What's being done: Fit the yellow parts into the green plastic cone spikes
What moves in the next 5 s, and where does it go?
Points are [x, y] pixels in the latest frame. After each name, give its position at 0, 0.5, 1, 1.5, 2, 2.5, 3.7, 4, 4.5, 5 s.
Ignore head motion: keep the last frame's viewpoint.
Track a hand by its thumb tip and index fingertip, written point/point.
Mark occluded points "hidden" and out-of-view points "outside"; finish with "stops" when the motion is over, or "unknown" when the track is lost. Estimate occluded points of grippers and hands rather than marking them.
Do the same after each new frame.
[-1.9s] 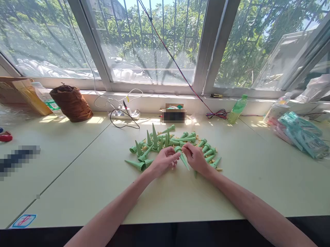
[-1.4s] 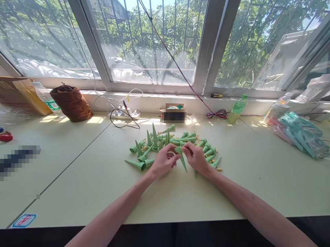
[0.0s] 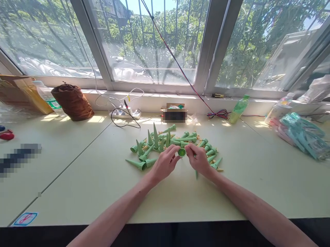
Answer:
green plastic cone spike: [182, 152] [182, 155] [179, 155] [180, 155] [180, 151] [181, 150] [177, 149] [176, 149] [175, 151] [176, 151]
small yellow valve part: hidden [183, 150] [181, 148] [182, 149] [183, 154] [184, 153] [181, 153] [180, 154] [179, 158] [179, 158]
left hand: [180, 156]/[182, 151] [176, 156]/[182, 156] [178, 150]/[176, 156] [181, 148]/[181, 159] [185, 156]/[180, 159] [182, 155]/[182, 157] [180, 152]/[181, 154] [182, 154]/[182, 154] [180, 158]/[181, 160] [180, 158]/[180, 161]
right hand: [187, 147]/[189, 155] [184, 147]/[189, 156] [182, 148]/[188, 157] [182, 148]/[188, 157] [183, 148]/[188, 156] [184, 146]/[188, 155] [182, 152]/[184, 155] [182, 153]/[185, 158] [179, 159]/[183, 164] [179, 159]/[182, 165]

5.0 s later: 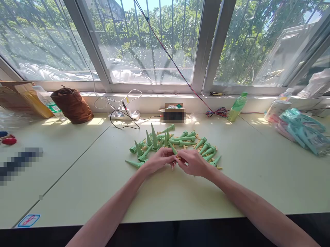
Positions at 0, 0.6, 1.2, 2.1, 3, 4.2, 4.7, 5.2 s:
small yellow valve part: [178, 158] [182, 157] [177, 150] hidden [178, 152] hidden hidden hidden
small yellow plastic part: hidden hidden hidden hidden [187, 140] [177, 148] [178, 149] [180, 147]
left hand: [179, 157]/[178, 161] [179, 154]/[177, 158] [175, 151]/[173, 151] [176, 150]/[172, 151] [186, 166]/[189, 170] [175, 150]/[173, 146] [175, 150]/[175, 150] [174, 147]/[174, 150]
right hand: [177, 159]/[181, 164] [182, 146]/[185, 151] [185, 144]/[186, 150] [193, 139]/[191, 137] [191, 140]/[191, 146] [181, 148]/[175, 147] [181, 148]/[179, 150] [182, 148]/[179, 148]

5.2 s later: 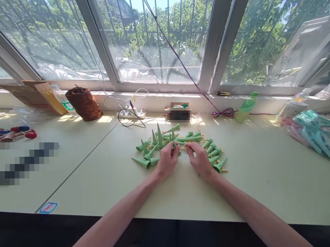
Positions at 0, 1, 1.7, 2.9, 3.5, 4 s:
right hand: [187, 148]/[184, 147] [185, 149]/[183, 149] [183, 150]/[182, 154] [183, 151]/[181, 152] stops

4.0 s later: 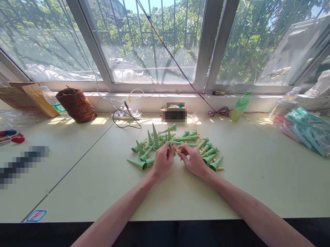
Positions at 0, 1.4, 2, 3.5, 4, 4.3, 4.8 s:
right hand: [178, 152]/[177, 152] [179, 152]/[179, 155] [178, 152]/[183, 159] [178, 157]/[184, 160] [178, 156]/[186, 162] [178, 156]/[182, 159] [179, 155]/[185, 160]

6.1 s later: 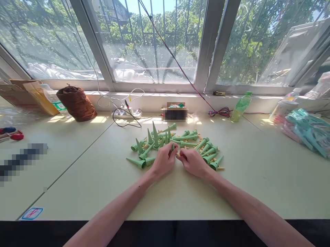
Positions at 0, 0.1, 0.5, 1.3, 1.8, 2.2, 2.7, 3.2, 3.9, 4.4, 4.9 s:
small yellow plastic part: [178, 155] [178, 155] [178, 153] [178, 155] [178, 155] [177, 153] [176, 150] stops
left hand: [177, 149]/[177, 151] [177, 149]/[178, 151] [177, 149]/[178, 150] [177, 149]/[178, 150] [177, 148]/[177, 151] [176, 148]/[176, 148] [174, 147]/[173, 148] [172, 147]/[172, 143] [179, 151]/[176, 159] [188, 161]/[181, 168] [184, 159]/[190, 157]
right hand: [179, 156]/[183, 160] [179, 156]/[183, 160] [178, 155]/[184, 161] [178, 157]/[183, 162] [178, 156]/[184, 162] [178, 155]/[185, 162] [178, 156]/[185, 162] [177, 157]/[185, 164] [180, 152]/[182, 156] [185, 131]/[184, 133] [177, 128]/[174, 128]

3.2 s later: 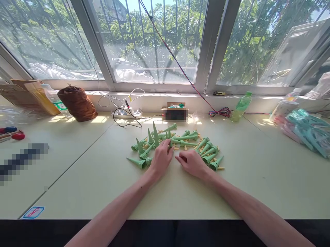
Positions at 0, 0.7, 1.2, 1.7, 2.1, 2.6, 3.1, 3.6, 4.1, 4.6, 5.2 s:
green plastic cone spike: [171, 128] [171, 128] [171, 128] [171, 129] [180, 124] [173, 140] [174, 143] [171, 142] [184, 155] [186, 157] [186, 157]
left hand: [172, 147]/[172, 143] [179, 151]/[176, 158] [188, 161]/[181, 168] [184, 159]/[190, 157] [184, 157]/[188, 157] [175, 144]/[174, 148] [176, 145]/[175, 150] [174, 144]/[172, 148] [185, 157]/[181, 161] [186, 159]/[183, 163] [187, 160]/[185, 162]
right hand: [177, 157]/[185, 163] [180, 152]/[182, 156] [185, 131]/[184, 133] [177, 128]/[174, 128] [182, 127]/[181, 126] [179, 148]/[175, 144] [175, 153]/[174, 146] [177, 154]/[175, 144] [198, 129]/[195, 128] [197, 129]/[197, 134] [202, 133]/[201, 136]

